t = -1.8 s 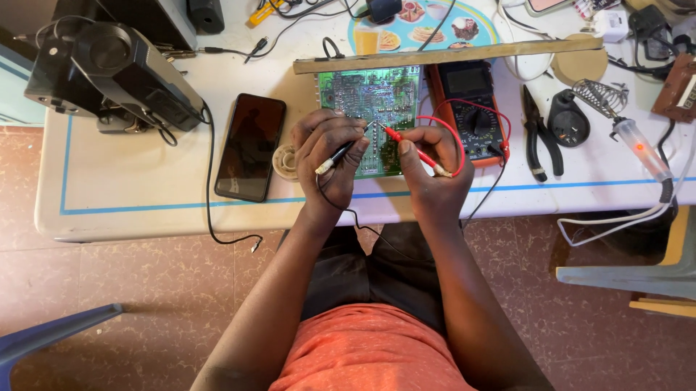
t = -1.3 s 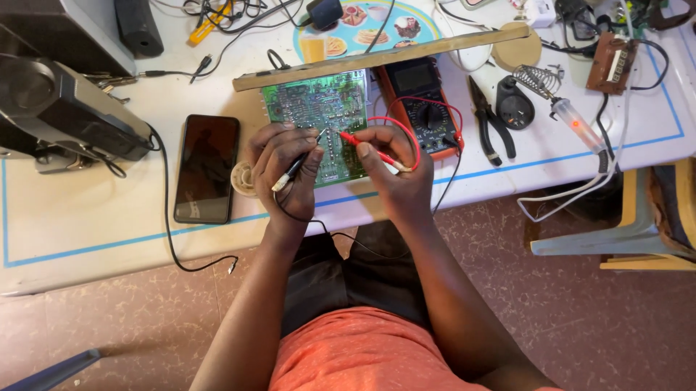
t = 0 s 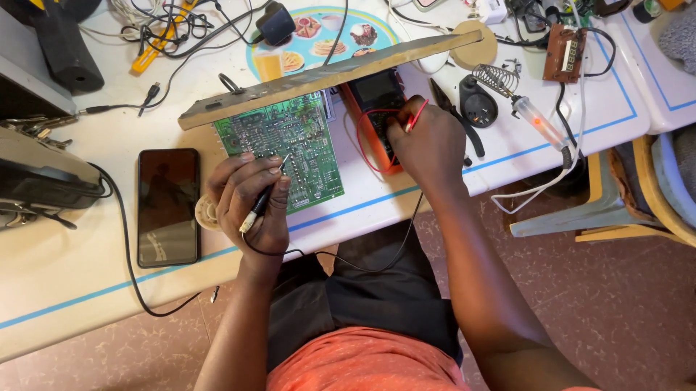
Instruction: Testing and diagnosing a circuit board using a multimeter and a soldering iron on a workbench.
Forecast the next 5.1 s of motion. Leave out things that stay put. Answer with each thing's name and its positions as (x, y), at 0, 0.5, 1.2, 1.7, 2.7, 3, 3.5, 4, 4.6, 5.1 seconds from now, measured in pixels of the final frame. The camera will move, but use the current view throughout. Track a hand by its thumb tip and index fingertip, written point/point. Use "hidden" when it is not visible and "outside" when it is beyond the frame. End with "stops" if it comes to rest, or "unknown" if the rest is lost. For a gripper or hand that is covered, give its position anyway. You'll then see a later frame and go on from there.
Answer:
red multimeter probe: (411, 123) (406, 124) (423, 111) (421, 113) (417, 110) (416, 110) (416, 113) (412, 110) (433, 124) (414, 223)
right hand: (395, 126)/(403, 123) (391, 121)/(402, 122) (393, 132)/(406, 123) (397, 134)/(404, 124) (390, 123)/(404, 130) (391, 121)/(405, 130) (394, 126)/(406, 134) (392, 125)/(405, 138) (409, 142)/(411, 124) (410, 217)/(407, 237)

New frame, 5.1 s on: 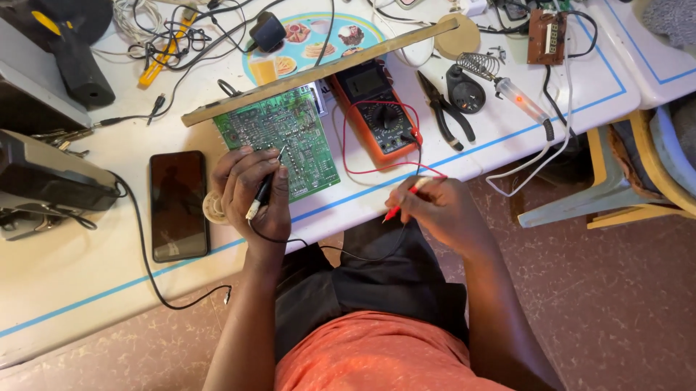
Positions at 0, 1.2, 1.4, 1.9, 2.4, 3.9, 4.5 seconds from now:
red multimeter probe: (402, 202) (361, 155) (359, 153) (360, 150) stops
black multimeter probe: (263, 190) (257, 195) (257, 193) (253, 192) (252, 192) (253, 192) (238, 198)
left hand: (285, 165)/(280, 164) (278, 168)/(274, 166) (276, 168)/(273, 166) (275, 168)/(271, 164) (272, 168)/(272, 166) (274, 169)/(270, 166) (258, 172)/(257, 167)
right hand: (398, 196)/(398, 216) (355, 153)/(351, 147) (352, 150)/(351, 145) (355, 145)/(354, 143) stops

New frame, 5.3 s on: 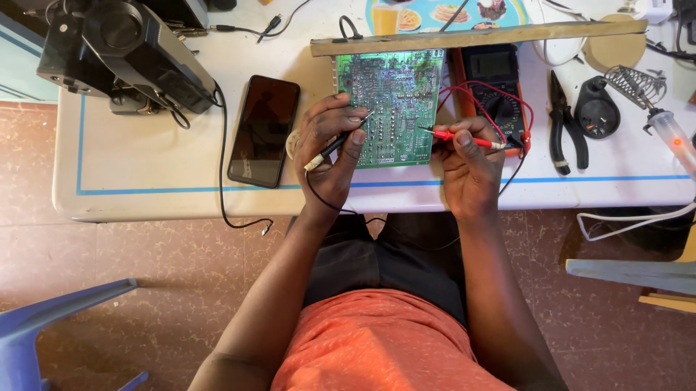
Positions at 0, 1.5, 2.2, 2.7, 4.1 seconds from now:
red multimeter probe: (463, 139) (460, 133) (423, 135) (438, 135) (434, 140)
left hand: (361, 130)/(360, 123) (370, 127)/(370, 119) (367, 129)/(367, 122) (373, 129)/(373, 124) (378, 129)/(377, 124)
right hand: (463, 133)/(457, 129) (450, 125)/(447, 126) (416, 127)/(419, 122) (434, 127)/(436, 128) (427, 131)/(429, 131)

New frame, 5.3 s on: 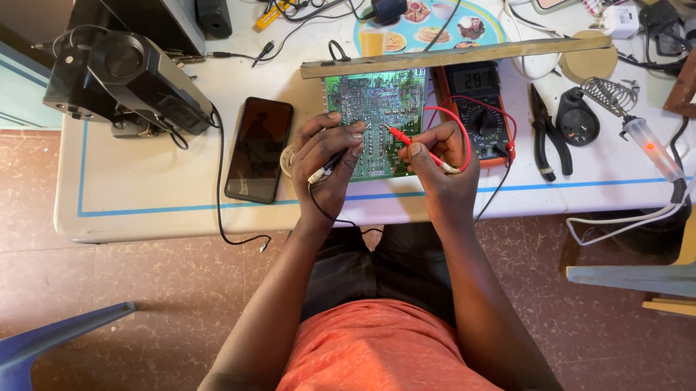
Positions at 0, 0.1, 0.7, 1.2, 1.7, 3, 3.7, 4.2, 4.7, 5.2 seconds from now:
red multimeter probe: (419, 150) (420, 149) (413, 144) (408, 142) (405, 144) (400, 141) (419, 142) (422, 143) (451, 137) (462, 148)
right hand: (412, 143)/(417, 143) (412, 143)/(417, 143) (405, 135)/(407, 134) (404, 135)/(404, 134) (401, 134)/(402, 135) (396, 132)/(395, 131) (419, 135)/(418, 137) (422, 135)/(422, 136) (444, 143)/(444, 125) (477, 148)/(456, 142)

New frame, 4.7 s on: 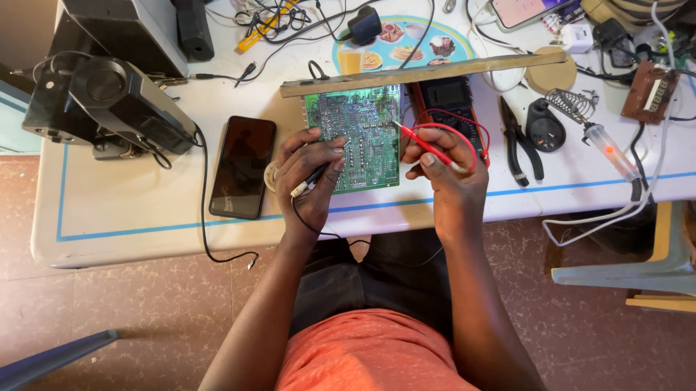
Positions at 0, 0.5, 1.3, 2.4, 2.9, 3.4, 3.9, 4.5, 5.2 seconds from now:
red multimeter probe: (427, 147) (440, 157) (432, 155) (427, 161) (435, 155) (439, 153) (409, 214) (441, 156) (441, 160)
black multimeter probe: (314, 176) (311, 175) (323, 191) (325, 194) (324, 194) (318, 195) (380, 236) (453, 172) (451, 176)
left hand: (345, 159)/(344, 154) (344, 159)/(341, 156) (353, 177)/(351, 174) (357, 179)/(355, 176) (357, 177)/(357, 176) (349, 176)/(349, 171) (413, 227)/(410, 174) unknown
right hand: (421, 153)/(421, 136) (454, 156)/(434, 152) (435, 155)/(418, 144) (435, 155)/(415, 156) (444, 151)/(420, 146) (441, 156)/(429, 140) (389, 232)/(384, 207) (430, 161)/(426, 157) (422, 167)/(424, 163)

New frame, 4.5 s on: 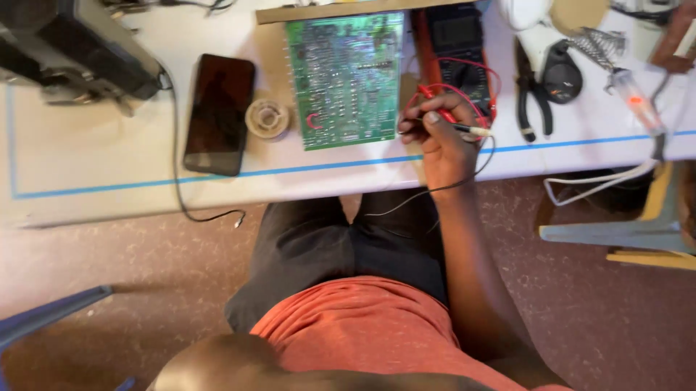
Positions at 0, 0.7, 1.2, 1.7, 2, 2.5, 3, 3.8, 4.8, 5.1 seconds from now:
right hand: (426, 113)/(422, 107) (418, 120)/(419, 114) (417, 119)/(417, 113) (409, 122)/(417, 105) (408, 119)/(415, 106) (407, 123)/(414, 109) (409, 123)/(415, 109) (409, 123)/(414, 109) (410, 121)/(414, 108) (418, 112)/(418, 106)

